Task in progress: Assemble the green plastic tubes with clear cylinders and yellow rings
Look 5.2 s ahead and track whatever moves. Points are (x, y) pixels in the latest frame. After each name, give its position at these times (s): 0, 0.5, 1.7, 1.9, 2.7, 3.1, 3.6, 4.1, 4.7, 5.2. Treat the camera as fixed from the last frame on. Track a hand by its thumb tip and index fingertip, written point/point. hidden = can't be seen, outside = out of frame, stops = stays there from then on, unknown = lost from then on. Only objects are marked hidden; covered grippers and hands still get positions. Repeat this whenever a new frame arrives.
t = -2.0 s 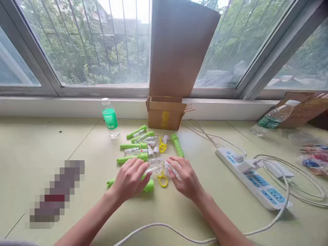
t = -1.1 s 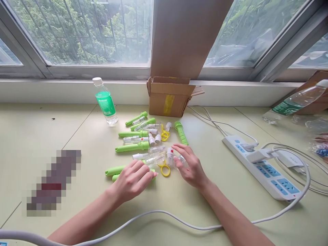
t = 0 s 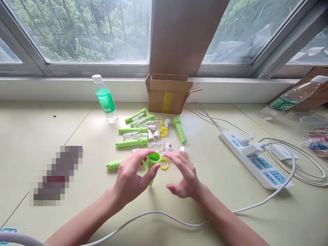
green plastic tube: (152, 166) (181, 151) (172, 157) (168, 160) (164, 160) (165, 159) (165, 168) (164, 170) (166, 169) (166, 166)
yellow plastic ring: (164, 163) (163, 162) (147, 144) (146, 145) (149, 150) (151, 149) (154, 158) (157, 160) (159, 160) (160, 159)
left hand: (156, 165)/(155, 154) (165, 174)/(167, 170) (147, 152)/(144, 147) (146, 151)/(143, 146) (151, 158)/(148, 148) (153, 156)/(148, 151) (157, 168)/(153, 163) (156, 166)/(156, 166) (157, 167)/(158, 166) (158, 167)/(159, 164)
right hand: (166, 186)/(165, 156) (176, 157)/(177, 148) (171, 162)/(170, 151) (169, 165)/(167, 152) (169, 165)/(163, 153) (173, 162)/(166, 152) (165, 167)/(164, 151) (164, 169)/(161, 155) (164, 168)/(163, 153) (165, 166)/(162, 152)

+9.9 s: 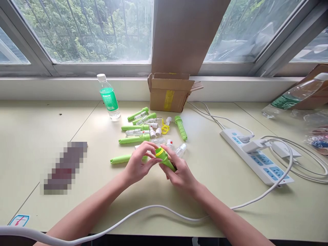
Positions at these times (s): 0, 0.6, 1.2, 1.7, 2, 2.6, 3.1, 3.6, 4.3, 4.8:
green plastic tube: (167, 161) (167, 162) (170, 173) (173, 171) (171, 171) (168, 168) (169, 169) (168, 170) (167, 167) (169, 170)
left hand: (160, 159)/(156, 156) (160, 160)/(157, 158) (163, 166)/(156, 155) (163, 164)/(159, 154) (160, 161)/(157, 153) (159, 161)/(154, 153) (163, 164)/(156, 156) (160, 164)/(154, 157) (159, 160)/(152, 155) (162, 166)/(153, 153)
right hand: (163, 166)/(161, 146) (163, 166)/(159, 148) (162, 163)/(161, 147) (167, 159)/(163, 144) (165, 159)/(163, 153) (163, 161)/(156, 153) (161, 169)/(161, 155) (165, 166)/(159, 172) (164, 162)/(159, 166) (165, 161)/(160, 169)

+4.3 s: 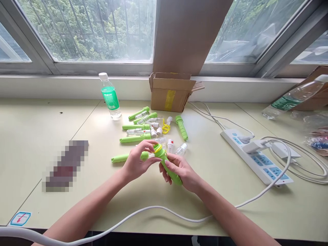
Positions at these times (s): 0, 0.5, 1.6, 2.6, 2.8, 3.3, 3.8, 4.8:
left hand: (160, 159)/(154, 154) (163, 165)/(155, 152) (159, 157)/(155, 151) (160, 158)/(154, 150) (160, 158)/(153, 152) (160, 159)/(153, 153) (158, 158)/(155, 151) (158, 156)/(155, 150)
right hand: (165, 162)/(160, 165) (166, 160)/(162, 168) (162, 164)/(161, 162) (162, 165)/(162, 160) (163, 163)/(162, 162) (165, 159)/(162, 165) (166, 164)/(164, 160) (165, 159)/(162, 163)

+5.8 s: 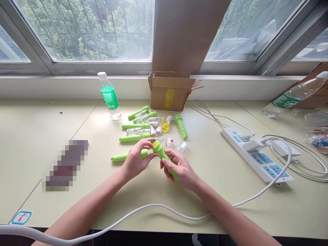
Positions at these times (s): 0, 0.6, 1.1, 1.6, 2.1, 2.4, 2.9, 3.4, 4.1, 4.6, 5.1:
right hand: (163, 159)/(161, 157) (163, 158)/(160, 158) (164, 160)/(163, 155) (165, 157)/(159, 158) (165, 159)/(164, 156) (165, 156)/(162, 163) (164, 158)/(161, 157) (164, 159)/(161, 158) (164, 159)/(162, 164) (164, 161)/(163, 161) (166, 156)/(162, 161)

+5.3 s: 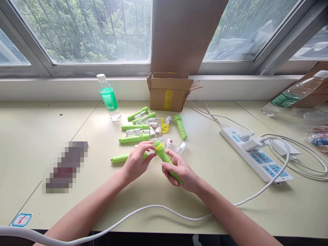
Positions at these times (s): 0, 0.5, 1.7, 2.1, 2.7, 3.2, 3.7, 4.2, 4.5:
right hand: (163, 163)/(161, 157) (166, 157)/(158, 162) (166, 157)/(161, 158) (164, 160)/(162, 156) (163, 159)/(161, 157) (165, 156)/(161, 162) (167, 155)/(162, 156) (163, 161)/(159, 161) (165, 157)/(160, 158)

